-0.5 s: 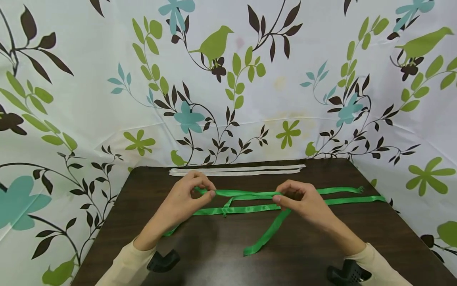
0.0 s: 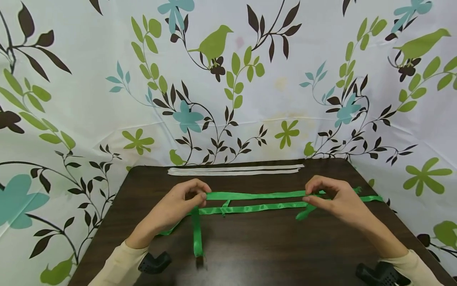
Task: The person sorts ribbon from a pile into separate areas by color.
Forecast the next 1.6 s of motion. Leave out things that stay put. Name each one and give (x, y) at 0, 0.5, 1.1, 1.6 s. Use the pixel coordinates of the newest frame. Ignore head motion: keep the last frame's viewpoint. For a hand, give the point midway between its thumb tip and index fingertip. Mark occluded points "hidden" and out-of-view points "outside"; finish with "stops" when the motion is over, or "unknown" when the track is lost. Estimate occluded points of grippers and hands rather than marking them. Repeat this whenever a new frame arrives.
green satin ribbon: (256, 195) (265, 204) (274, 206) (279, 209)
left hand: (205, 196) (191, 204) (183, 212) (186, 220)
right hand: (307, 200) (336, 203) (362, 204) (369, 203)

